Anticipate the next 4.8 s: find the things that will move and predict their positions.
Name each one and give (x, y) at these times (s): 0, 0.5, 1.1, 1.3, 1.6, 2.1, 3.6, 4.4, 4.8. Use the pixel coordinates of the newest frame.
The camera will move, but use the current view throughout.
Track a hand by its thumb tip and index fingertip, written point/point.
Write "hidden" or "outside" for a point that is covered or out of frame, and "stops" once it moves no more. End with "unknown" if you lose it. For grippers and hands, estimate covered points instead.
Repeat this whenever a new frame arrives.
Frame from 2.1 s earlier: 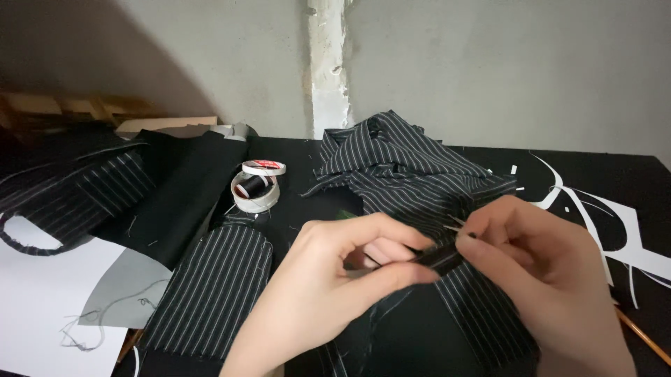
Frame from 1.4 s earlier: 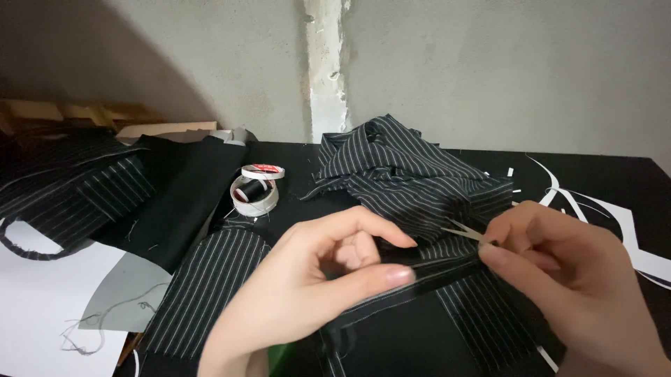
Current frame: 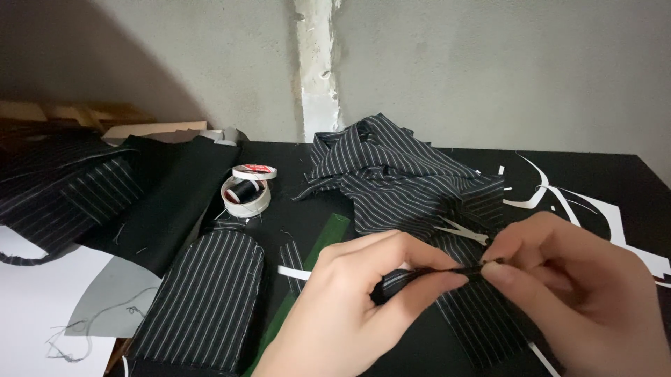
black pinstriped fabric strap: (401, 280) (397, 289) (374, 275) (378, 281) (377, 284) (434, 260) (361, 250) (365, 271) (361, 274)
sewing needle: hidden hidden (479, 262) (449, 273) (454, 275) (443, 252) (440, 230) (424, 261) (426, 296)
left hand: (456, 282)/(454, 275) (455, 283)/(453, 281) (423, 267)/(420, 268) (422, 273)/(424, 274) (420, 274)/(423, 275) (413, 266)/(418, 270) (392, 235)/(394, 235) (407, 270)/(412, 267) (401, 278)/(406, 280)
right hand: (490, 264)/(509, 287) (483, 273)/(481, 274) (500, 270)/(497, 281) (471, 280)/(481, 307) (472, 279)/(481, 311) (459, 263)/(461, 296) (464, 242)/(441, 257) (439, 271)/(447, 300) (442, 279)/(442, 307)

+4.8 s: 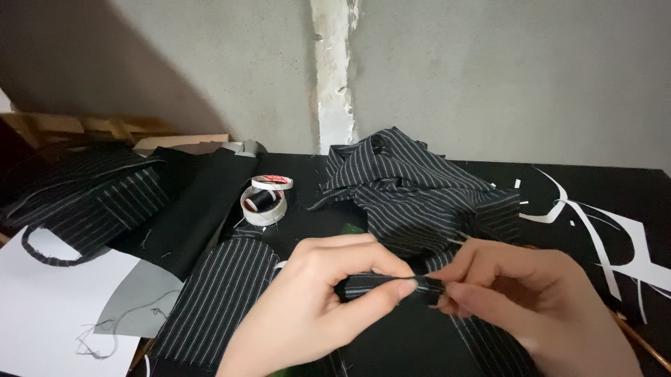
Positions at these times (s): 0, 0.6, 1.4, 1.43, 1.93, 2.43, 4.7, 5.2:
black pinstriped fabric strap: (372, 283) (421, 255) (420, 240) (420, 240) (431, 245) (443, 262) (409, 298) (403, 293)
sewing needle: (435, 307) (425, 250) (420, 237) (420, 237) (424, 233) (444, 260) hidden hidden
left hand: (410, 287)/(415, 289) (410, 259)/(401, 269) (405, 241)/(399, 256) (405, 240)/(398, 255) (417, 247)/(417, 249) (424, 268)/(432, 264) (446, 293)/(447, 291) (449, 299)/(446, 293)
right hand: (451, 290)/(451, 318) (439, 259)/(432, 280) (437, 271)/(423, 254) (437, 272)/(423, 256) (440, 264)/(435, 266) (457, 232)/(423, 233) outside/(652, 266) (477, 289)/(469, 298)

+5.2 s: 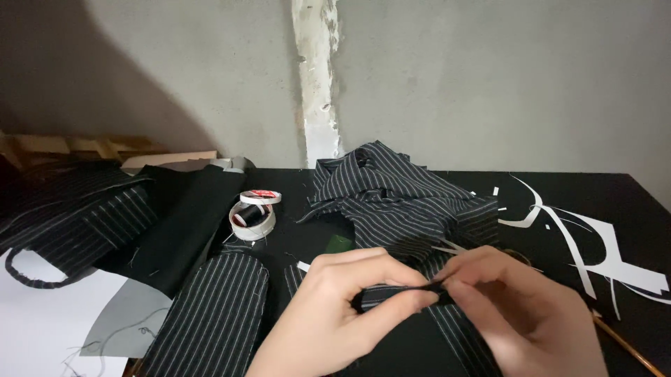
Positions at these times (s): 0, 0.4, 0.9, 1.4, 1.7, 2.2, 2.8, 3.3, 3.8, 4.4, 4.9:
black pinstriped fabric strap: (388, 294) (390, 292) (385, 304) (377, 318) (376, 324) (459, 349) (445, 305) (456, 277) (460, 287) (457, 294) (455, 283)
sewing needle: hidden hidden hidden hidden hidden hidden hidden (488, 285) (455, 289) (458, 296) hidden
left hand: (428, 296)/(426, 290) (432, 296)/(425, 297) (434, 307)/(431, 303) (429, 320)/(421, 319) (431, 332)/(425, 330) (454, 336)/(449, 311) (444, 306)/(436, 281) (430, 284)/(431, 268) (431, 284)/(430, 275) (438, 289)/(436, 286) (453, 294)/(461, 293)
right hand: (456, 288)/(450, 297) (465, 289)/(458, 304) (473, 294)/(461, 303) (489, 299)/(479, 287) (498, 310)/(479, 301) (464, 326)/(472, 332) (460, 272)/(456, 285) (494, 289)/(501, 310) (468, 299)/(488, 335) (469, 301)/(487, 346) (467, 276)/(463, 301)

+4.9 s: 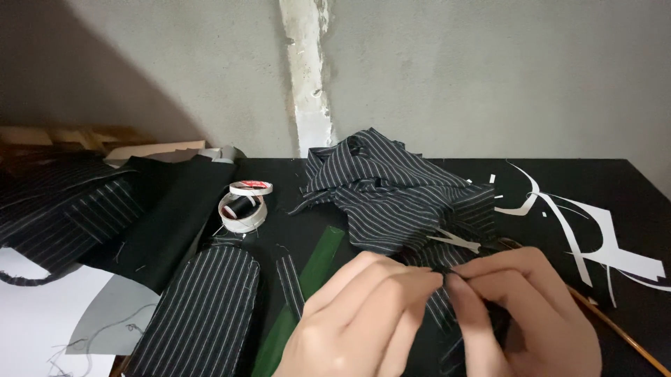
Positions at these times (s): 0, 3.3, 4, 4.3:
black pinstriped fabric strap: (445, 281) (432, 314) (427, 325) (420, 317)
left hand: (440, 296)/(449, 293) (414, 305)/(414, 296) (436, 297)/(441, 247) (426, 287)/(439, 279)
right hand: (458, 271)/(454, 298) (622, 228)/(603, 207) (451, 305)/(436, 288) (463, 286)/(463, 291)

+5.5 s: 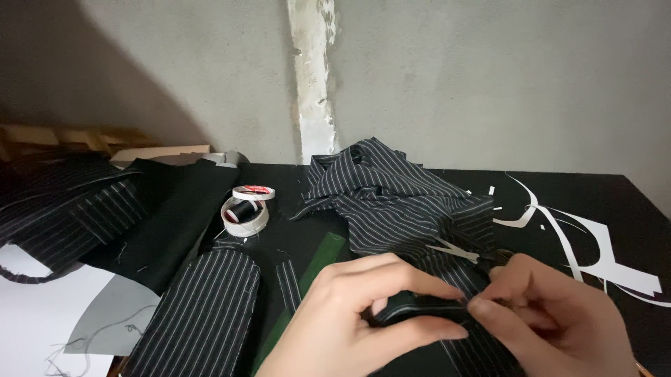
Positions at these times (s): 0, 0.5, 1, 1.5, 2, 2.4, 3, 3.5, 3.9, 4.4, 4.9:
black pinstriped fabric strap: (419, 307) (440, 320) (420, 332) (433, 341) (382, 314) (375, 312) (373, 309) (428, 277) (424, 273) (431, 274) (403, 301)
sewing needle: hidden hidden hidden hidden hidden (447, 322) (449, 336) (432, 287) (422, 255) (424, 250) (441, 290)
left hand: (459, 330)/(458, 299) (458, 335)/(465, 315) (468, 346)/(462, 327) (462, 346)/(458, 329) (421, 306)/(416, 315) (406, 313)/(400, 325) (402, 310)/(397, 318) (410, 265)/(392, 305) (408, 268)/(402, 289) (412, 274)/(408, 293) (425, 293)/(420, 304)
right hand: (480, 299)/(494, 324) (488, 308)/(493, 330) (494, 305)/(501, 330) (495, 335)/(492, 338) (528, 283)/(493, 293) (456, 323)/(485, 362) (456, 312)/(479, 354) (443, 280)/(443, 294) (438, 278)/(437, 298) (439, 288)/(453, 299) (450, 268)/(449, 293)

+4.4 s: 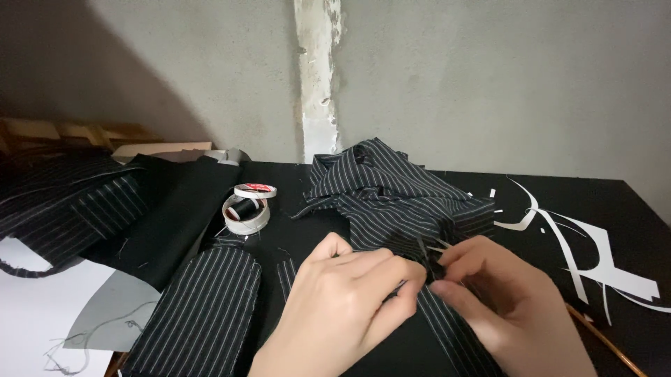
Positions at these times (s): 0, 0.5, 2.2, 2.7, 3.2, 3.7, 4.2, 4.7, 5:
black pinstriped fabric strap: (430, 272) (402, 299) (365, 314) (357, 312) (377, 308) (367, 300) (391, 310) (410, 235) (412, 253)
sewing needle: (424, 249) (440, 288) hidden hidden hidden hidden hidden hidden hidden
left hand: (412, 272)/(407, 291) (425, 291)/(420, 301) (407, 313)/(408, 319) (398, 310)/(400, 319) (405, 299)/(407, 311) (398, 304)/(396, 306) (395, 314)/(393, 312) (408, 261)/(412, 270) (406, 267)/(411, 288)
right hand: (438, 287)/(451, 298) (449, 267)/(448, 292) unknown

